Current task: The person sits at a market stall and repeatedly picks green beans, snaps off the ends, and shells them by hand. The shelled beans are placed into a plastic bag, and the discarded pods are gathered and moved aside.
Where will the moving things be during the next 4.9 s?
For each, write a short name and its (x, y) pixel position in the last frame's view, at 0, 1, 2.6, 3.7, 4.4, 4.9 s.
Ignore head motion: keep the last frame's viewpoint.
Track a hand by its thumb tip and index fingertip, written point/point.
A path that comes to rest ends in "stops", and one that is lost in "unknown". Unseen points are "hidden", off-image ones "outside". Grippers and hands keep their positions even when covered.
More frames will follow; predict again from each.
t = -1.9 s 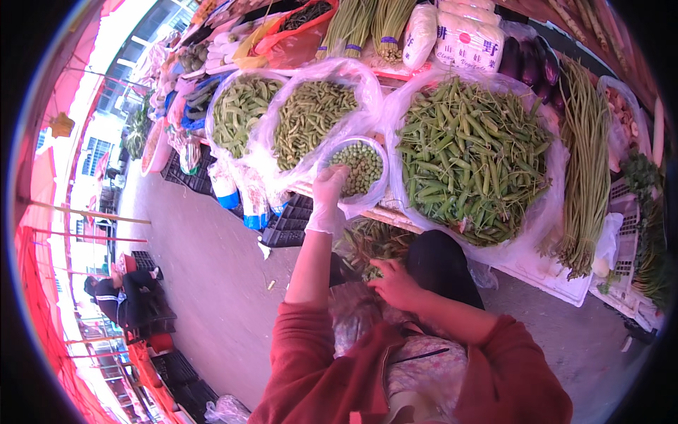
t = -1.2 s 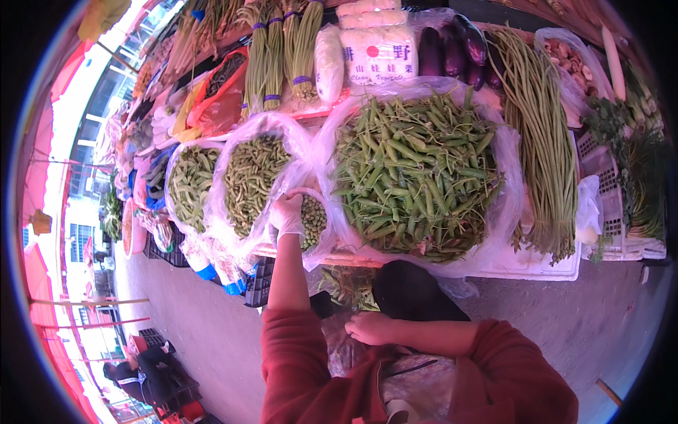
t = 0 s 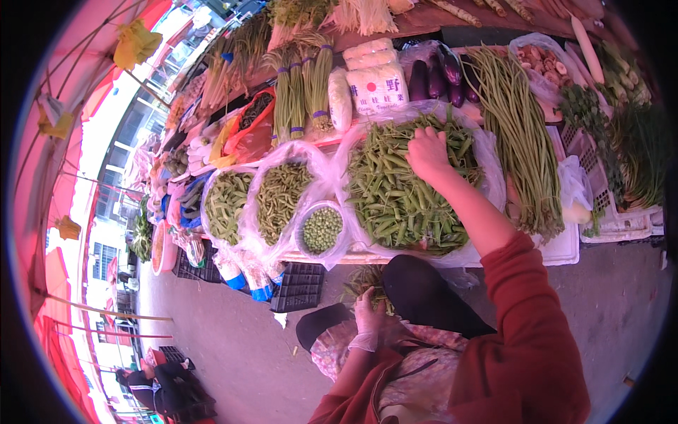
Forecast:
green pea pod: hidden (352, 281) hidden (376, 324) hidden hidden
left hand: (382, 302)/(371, 287) (359, 284)/(363, 282) (374, 330)/(379, 334) (380, 338)/(378, 341) (360, 309)/(369, 305) (379, 311)/(384, 318)
right hand: (409, 155)/(415, 149) (375, 283)/(365, 277) (374, 324)/(376, 322) (382, 322)/(376, 321) (367, 330)/(359, 322) (453, 129)/(464, 130)

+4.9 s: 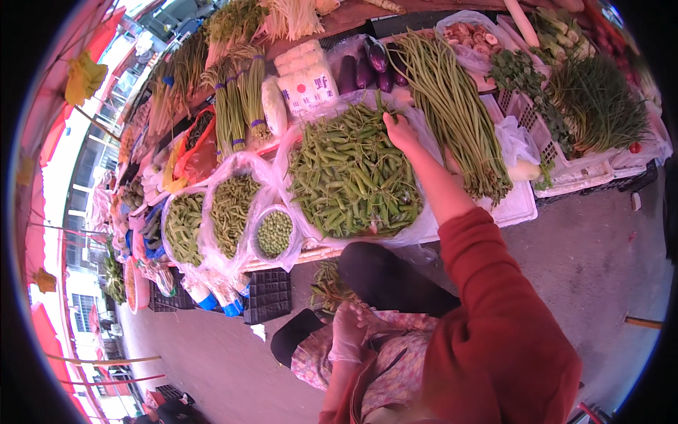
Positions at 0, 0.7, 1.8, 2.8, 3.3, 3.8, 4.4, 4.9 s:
pale green pea pod: hidden hidden (367, 109) (315, 194) (312, 279) (312, 301) (347, 316) (352, 314)
left hand: (345, 302)/(351, 308) (352, 300)/(359, 306) (352, 298)/(358, 305) (336, 285)/(341, 279) (313, 282)/(321, 275) (314, 301)/(323, 296) (347, 318)/(355, 316) (347, 321)/(353, 325)
right hand: (383, 114)/(396, 114) (312, 155)/(311, 144) (375, 114)/(381, 110) (334, 194)/(326, 189) (326, 276)/(321, 272) (323, 301)/(320, 296) (342, 314)/(342, 312) (346, 307)/(344, 310)

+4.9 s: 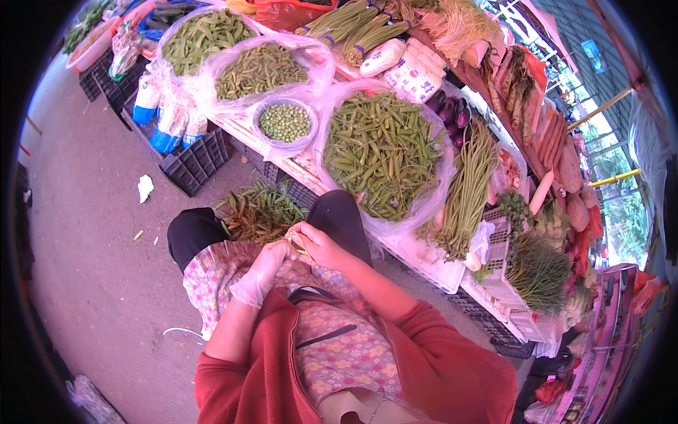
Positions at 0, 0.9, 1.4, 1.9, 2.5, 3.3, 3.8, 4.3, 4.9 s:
left hand: (290, 249)/(293, 258) (273, 227)/(286, 224) (282, 230)/(286, 237) (283, 233)/(286, 238) (282, 231)/(287, 236) (283, 229)/(287, 236) (280, 230)/(285, 236) (280, 228)/(285, 236) (322, 216)/(326, 216)
right hand: (294, 236)/(288, 238) (286, 247)/(281, 235) (417, 193)/(438, 176) (415, 186)/(427, 170) (426, 162)/(426, 160) (418, 141)/(416, 135) (387, 173)/(391, 170) (381, 169)/(387, 167) (333, 209)/(325, 196)

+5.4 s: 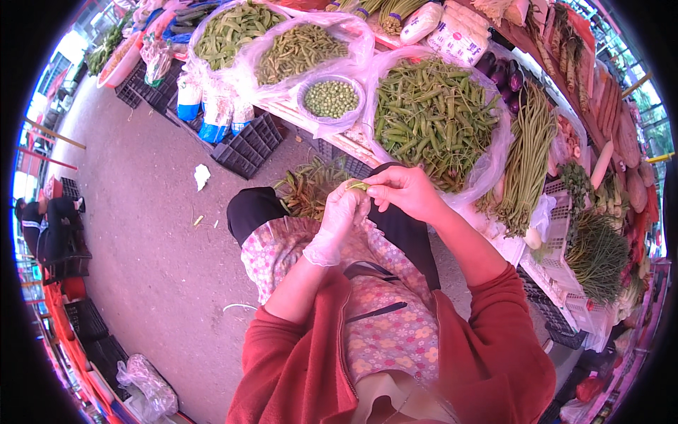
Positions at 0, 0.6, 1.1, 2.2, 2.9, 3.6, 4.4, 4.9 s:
green pea pod: (358, 187) (355, 214) (349, 216) hidden hidden hidden hidden hidden
handful of shelled peas: hidden (350, 232) (337, 233) (332, 226) (355, 246) stops
handful of green pea pods: hidden hidden hidden hidden hidden hidden (483, 106) (507, 100)
left hand: (361, 191)/(364, 195) (355, 213)/(359, 234) (339, 214)/(345, 225) (333, 205)/(335, 218) (366, 235)/(366, 246) (361, 231)/(363, 242) stops
right hand: (374, 190)/(368, 184) (356, 209)/(355, 209) (359, 217)/(349, 215) (477, 174)/(472, 171) (496, 157)/(493, 154) (483, 113)/(485, 116) (472, 101)/(475, 102) (502, 91)/(503, 96)

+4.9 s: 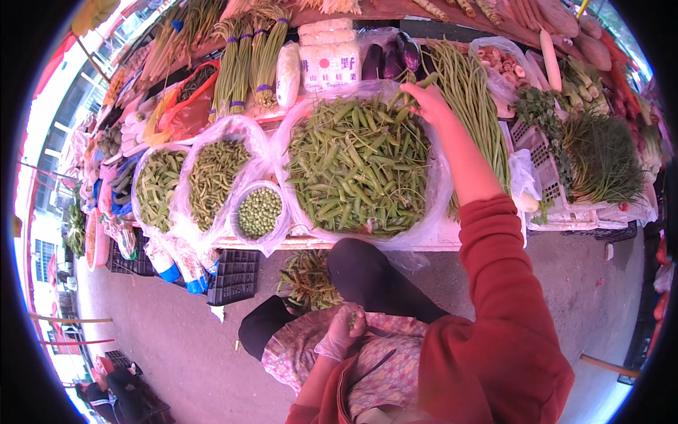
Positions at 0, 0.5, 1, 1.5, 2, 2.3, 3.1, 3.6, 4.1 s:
green pea pod: hidden hidden hidden hidden (348, 94) (356, 75) (370, 64) (366, 80) (367, 77)
handful of shelled peas: (352, 320) (353, 318) (352, 317) (352, 318) (337, 313) (334, 314) stops
handful of green pea pods: (411, 90) (354, 99) hidden hidden hidden hidden hidden hidden hidden
left hand: (354, 306)/(358, 319) (354, 304)/(359, 314) (352, 300)/(358, 311) (352, 302)/(359, 311) (331, 295)/(343, 306) (327, 297)/(339, 303) (335, 305)/(339, 309) stops
right hand: (400, 86)/(405, 88) (351, 105)/(349, 93) (370, 103)/(354, 95) (353, 110)/(354, 107) (347, 86)/(350, 81) (359, 70)/(359, 71) (373, 65)/(378, 64) (368, 80)/(377, 73) (369, 86)/(373, 76)

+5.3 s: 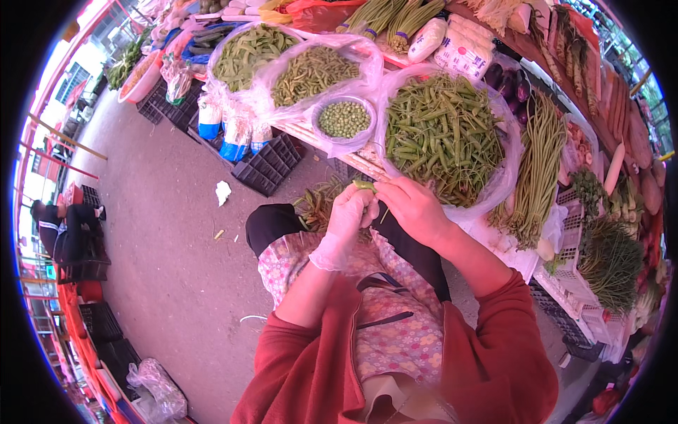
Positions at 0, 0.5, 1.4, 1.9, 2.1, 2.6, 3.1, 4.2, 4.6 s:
green pea pod: (364, 185) (373, 196) (372, 233) (371, 251) (376, 253) (376, 238) (367, 242) hidden hidden
handful of shelled peas: hidden (363, 219) (363, 248) (364, 262) (368, 265) (364, 260) (358, 258) (352, 247) (349, 246)
left hand: (369, 193)/(373, 196) (370, 204)/(374, 206) (382, 240)/(385, 239) (373, 242)/(379, 253) (376, 247)/(382, 258) (373, 248)/(379, 248) (365, 243)/(371, 246) (356, 235)/(359, 240) (354, 234)/(357, 240)
right hand: (386, 197)/(382, 187) (387, 191)/(381, 192) (383, 237)/(381, 238) (374, 233)/(373, 236) (375, 237)/(376, 239) (381, 223)/(380, 222) (374, 231)/(369, 228) (492, 152)/(494, 150) (478, 162)/(492, 145)

